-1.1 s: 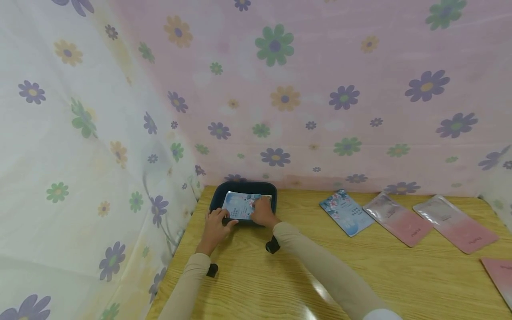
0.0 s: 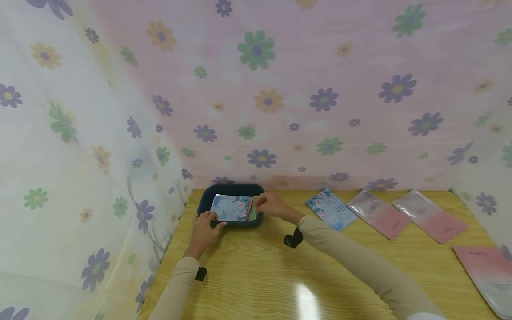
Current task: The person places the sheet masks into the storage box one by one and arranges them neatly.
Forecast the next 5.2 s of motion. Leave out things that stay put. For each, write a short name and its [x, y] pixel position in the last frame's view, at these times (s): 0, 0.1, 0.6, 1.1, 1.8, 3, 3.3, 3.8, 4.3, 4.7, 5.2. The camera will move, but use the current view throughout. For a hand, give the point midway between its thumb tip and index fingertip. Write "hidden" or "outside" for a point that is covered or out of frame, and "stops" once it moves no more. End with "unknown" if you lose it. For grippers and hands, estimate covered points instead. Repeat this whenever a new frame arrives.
right hand: [259, 208] [263, 208] [283, 206] [296, 204] [318, 201] [356, 204] [356, 211] [355, 215] [354, 219] [351, 219] [350, 218]

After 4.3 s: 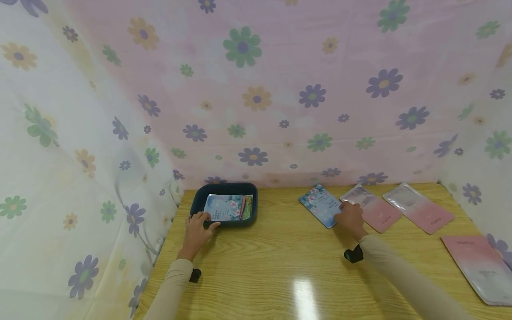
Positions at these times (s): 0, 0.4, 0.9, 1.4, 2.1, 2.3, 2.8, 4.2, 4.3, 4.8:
blue floral sheet mask packet: [323, 205] [323, 206] [322, 205] [317, 208] [318, 208] [316, 208] [316, 207] [295, 194] [293, 194] [276, 195]
right hand: [346, 214] [343, 214] [342, 213] [340, 214] [343, 204] [338, 209] [337, 207] [318, 194] [315, 194] [298, 195]

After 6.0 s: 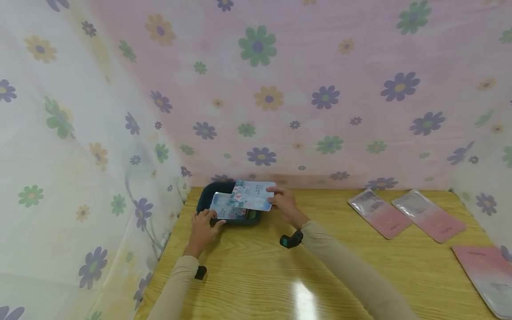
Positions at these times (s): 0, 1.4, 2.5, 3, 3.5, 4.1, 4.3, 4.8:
blue floral sheet mask packet: [252, 196] [229, 203] stops
right hand: [272, 195] [249, 205] [269, 208] [277, 206] [301, 205] [333, 208] [340, 209] [358, 207]

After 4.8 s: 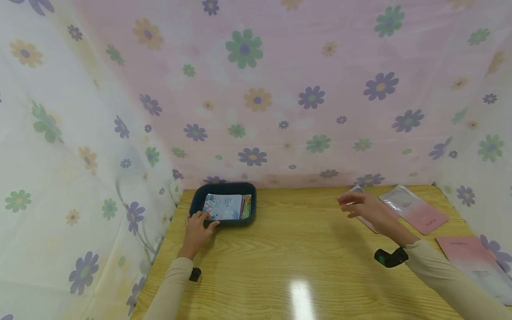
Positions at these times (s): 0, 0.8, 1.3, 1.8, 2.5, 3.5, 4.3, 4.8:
pink and silver sheet mask packet: [373, 206] [373, 206] [373, 206] [373, 206] [367, 208] [353, 209] [337, 201] [305, 199]
right hand: [346, 203] [364, 208] [365, 218] [379, 214] [390, 220] [375, 215] [363, 204] [333, 200]

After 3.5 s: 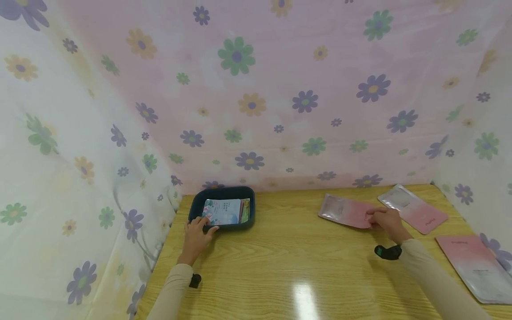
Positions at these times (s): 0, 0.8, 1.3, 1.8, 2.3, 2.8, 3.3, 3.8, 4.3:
pink and silver sheet mask packet: [349, 212] [331, 203] [300, 202] [281, 201] [265, 203] [249, 203] [234, 206] [228, 209] [223, 211]
right hand: [374, 216] [361, 205] [330, 202] [311, 201] [294, 202] [275, 201] [258, 202] [248, 209] [244, 212]

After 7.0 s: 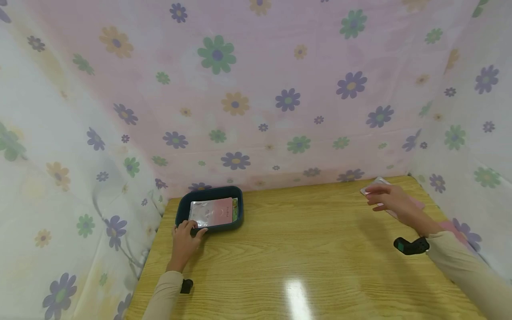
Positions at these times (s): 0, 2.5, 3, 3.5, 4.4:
pink and silver sheet mask packet: [393, 197] [393, 200] [390, 198] [388, 195] [343, 184]
right hand: [371, 193] [407, 215] unknown

